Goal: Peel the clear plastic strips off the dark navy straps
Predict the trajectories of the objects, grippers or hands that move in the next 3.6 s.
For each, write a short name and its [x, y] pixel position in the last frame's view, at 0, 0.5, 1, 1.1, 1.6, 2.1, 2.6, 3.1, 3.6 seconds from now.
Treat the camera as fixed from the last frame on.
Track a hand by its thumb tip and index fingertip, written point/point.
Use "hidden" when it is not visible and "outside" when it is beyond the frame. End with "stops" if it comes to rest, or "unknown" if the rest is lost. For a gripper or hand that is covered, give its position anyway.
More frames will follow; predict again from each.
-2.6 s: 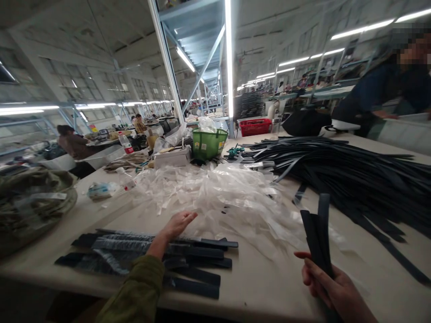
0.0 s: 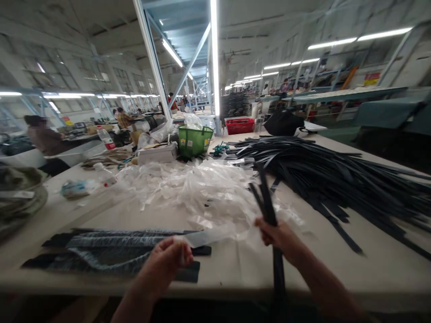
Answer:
bunch of dark navy straps: [273, 229] [221, 276] outside outside outside outside outside outside outside
clear plastic strip: [210, 235] outside outside outside outside outside outside outside outside

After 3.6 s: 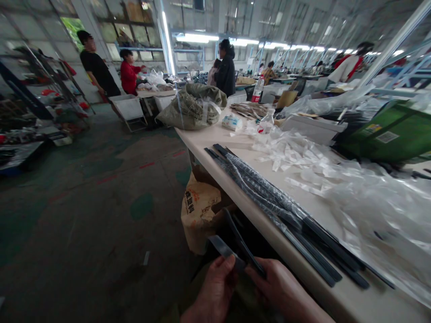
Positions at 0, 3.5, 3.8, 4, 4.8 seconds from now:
bunch of dark navy straps: [251, 258] outside [417, 298] [422, 302] [425, 314]
dark navy strap: [230, 257] [314, 245] [281, 221] [281, 220] [306, 224]
clear plastic strip: [223, 249] [285, 213] [259, 200] [260, 199] [278, 201]
left hand: [235, 254]/[233, 255] [247, 152]/[243, 154] [241, 152]/[233, 148] [241, 155]/[231, 146] [305, 192]/[295, 188]
right hand: [249, 267]/[255, 285] outside [393, 286]/[378, 302] [398, 291]/[377, 291] [416, 298]/[384, 284]

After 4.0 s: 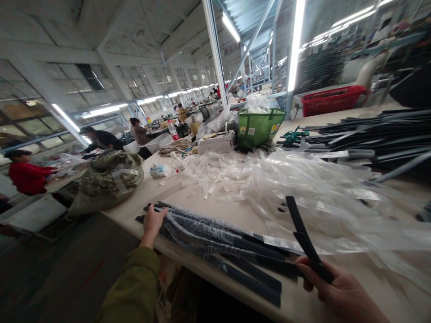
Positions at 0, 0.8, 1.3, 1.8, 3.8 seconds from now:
bunch of dark navy straps: [311, 255] [320, 262] [425, 312] [410, 304] hidden
dark navy strap: [228, 247] [227, 249] [215, 249] stops
clear plastic strip: hidden hidden [305, 244] [333, 236] outside
left hand: [166, 207]/[154, 204] [224, 208]/[219, 208] [291, 240]/[284, 239] [310, 242]/[300, 240] outside
right hand: [297, 262]/[296, 267] [306, 256]/[297, 254] [392, 290]/[361, 280] [382, 288]/[346, 280] unknown

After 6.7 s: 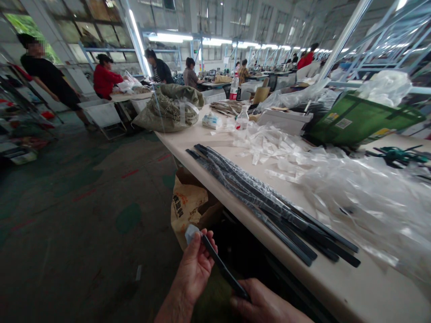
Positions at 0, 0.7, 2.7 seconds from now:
bunch of dark navy straps: [232, 281] [237, 272] [251, 232]
clear plastic strip: [193, 234] [187, 232] [206, 241]
left hand: [200, 235]/[202, 233] [199, 243]/[202, 243] [205, 241]/[211, 239]
right hand: [231, 307]/[242, 318] [231, 283]/[234, 298] [238, 232]/[236, 240]

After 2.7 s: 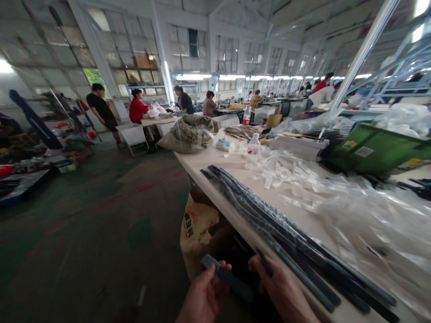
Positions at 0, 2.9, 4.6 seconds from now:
bunch of dark navy straps: [264, 264] outside [375, 282]
dark navy strap: [230, 279] [376, 308] [304, 220]
clear plastic strip: [215, 266] hidden [269, 216]
left hand: [215, 266]/[222, 265] [323, 319]/[318, 312] [265, 194]/[254, 193]
right hand: [250, 260]/[247, 270] [345, 292]/[320, 282] [356, 268]/[348, 286]

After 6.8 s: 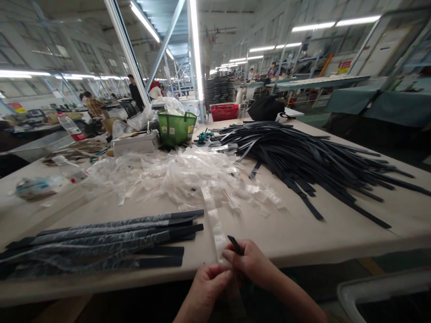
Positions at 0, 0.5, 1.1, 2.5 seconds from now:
bunch of dark navy straps: [236, 247] [232, 239] [220, 237] [212, 268]
clear plastic strip: [219, 238] [208, 250] [199, 240] [178, 243]
left hand: [232, 267]/[236, 274] [222, 281]/[223, 295] [222, 279]/[225, 279] [175, 255]/[179, 260]
right hand: [223, 250]/[230, 260] [215, 238]/[219, 248] [214, 213]/[205, 221] [208, 278]/[215, 300]

